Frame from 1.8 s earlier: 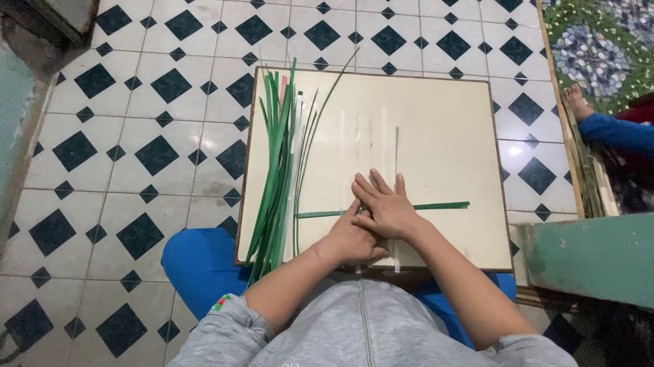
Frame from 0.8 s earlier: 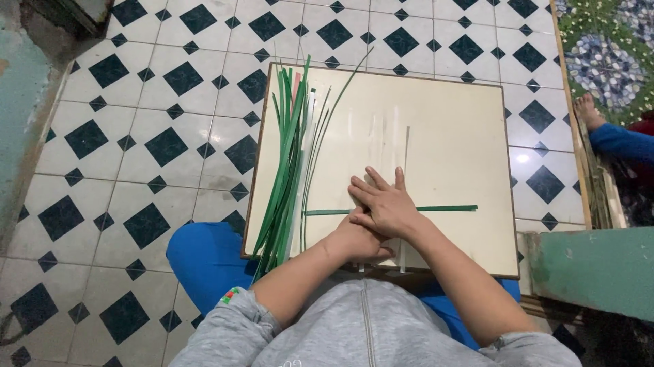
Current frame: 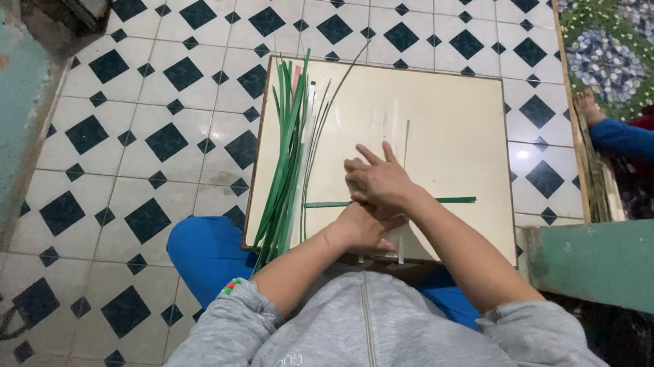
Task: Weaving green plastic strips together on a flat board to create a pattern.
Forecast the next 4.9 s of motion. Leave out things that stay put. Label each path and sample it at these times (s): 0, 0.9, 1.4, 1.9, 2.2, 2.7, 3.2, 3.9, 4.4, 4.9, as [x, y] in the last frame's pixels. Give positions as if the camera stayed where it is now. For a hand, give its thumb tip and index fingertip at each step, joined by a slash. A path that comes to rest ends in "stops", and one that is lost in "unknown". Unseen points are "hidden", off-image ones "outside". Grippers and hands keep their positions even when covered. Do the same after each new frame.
left hand: [402, 253]/[399, 225] [400, 253]/[408, 219] [404, 255]/[409, 219] [402, 259]/[402, 225] [402, 256]/[404, 222] [399, 255]/[407, 221] [397, 255]/[394, 224] [400, 256]/[399, 226] [388, 247]/[407, 221] [382, 252]/[406, 225]
right hand: [351, 197]/[349, 180] [349, 202]/[345, 182] [349, 208]/[345, 183] [362, 200]/[363, 169] [358, 201]/[362, 169] [389, 217]/[398, 190] [371, 205]/[377, 176] [396, 200]/[400, 174] [301, 182]/[312, 190] [310, 185]/[316, 192]

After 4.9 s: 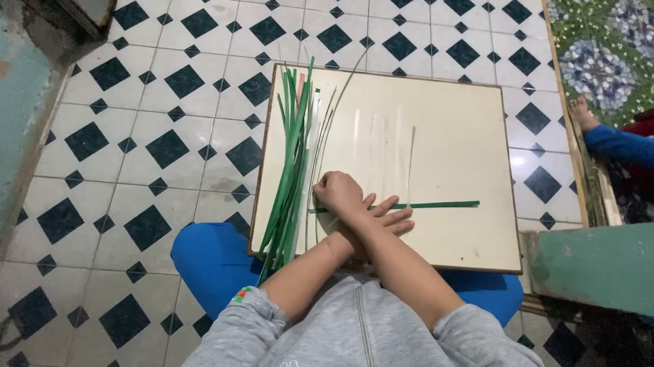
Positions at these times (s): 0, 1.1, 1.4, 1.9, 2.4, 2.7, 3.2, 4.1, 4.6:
long curved green plastic strip: [322, 145] [322, 145] [322, 145] [322, 145] [325, 138] [332, 141] [396, 101] [483, 149] [488, 159]
left hand: [389, 254]/[412, 228] [407, 256]/[417, 222] [408, 258]/[418, 223] [406, 258]/[417, 224] [395, 256]/[414, 228] [388, 258]/[409, 232] [400, 259]/[412, 226] stops
right hand: [316, 189]/[322, 195] [428, 215]/[426, 210] [429, 211]/[427, 210] [428, 210]/[428, 208] [316, 182]/[326, 187] [326, 175]/[331, 182] [378, 118]/[388, 119] [492, 185]/[492, 177] [496, 196]/[501, 189]

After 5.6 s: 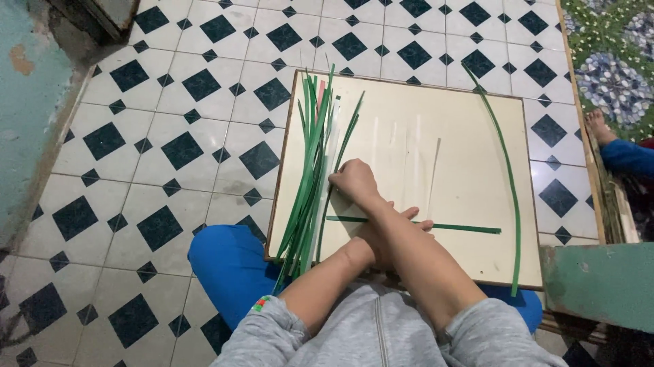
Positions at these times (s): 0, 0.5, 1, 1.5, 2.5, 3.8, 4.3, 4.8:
green plastic strip: [333, 176] [336, 178] [334, 181] [331, 182] [333, 187] [349, 185] [610, 181] [554, 252]
left hand: [406, 266]/[432, 239] [405, 268]/[429, 239] [399, 265]/[429, 239] [401, 265]/[430, 238] [387, 262]/[426, 243] [410, 269]/[418, 239] [414, 271]/[429, 234] [422, 273]/[433, 238]
right hand: [329, 175]/[338, 185] [333, 185]/[339, 190] [334, 184]/[338, 190] [328, 186]/[335, 193] [335, 192]/[333, 196] [351, 139]/[356, 139] outside/[643, 142] [470, 215]/[463, 205]

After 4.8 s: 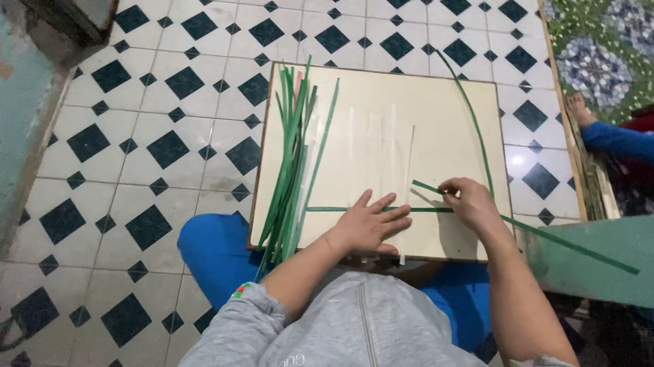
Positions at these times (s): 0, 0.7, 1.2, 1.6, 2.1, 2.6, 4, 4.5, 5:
green plastic strip: [523, 226] [500, 189] [489, 203] [480, 192] [459, 186] [454, 194] [435, 196] [438, 199] [438, 190]
translucent white plastic strip: [393, 182] [393, 182] [393, 182] [392, 182] [378, 179] [386, 166] stops
right hand: [446, 196]/[440, 188] [423, 183]/[415, 180] [415, 198]/[405, 192] [409, 191]/[401, 188] [397, 188]/[389, 184] [460, 199]/[454, 190] [360, 187]/[358, 182] [369, 186]/[368, 179] [366, 184]/[366, 176]

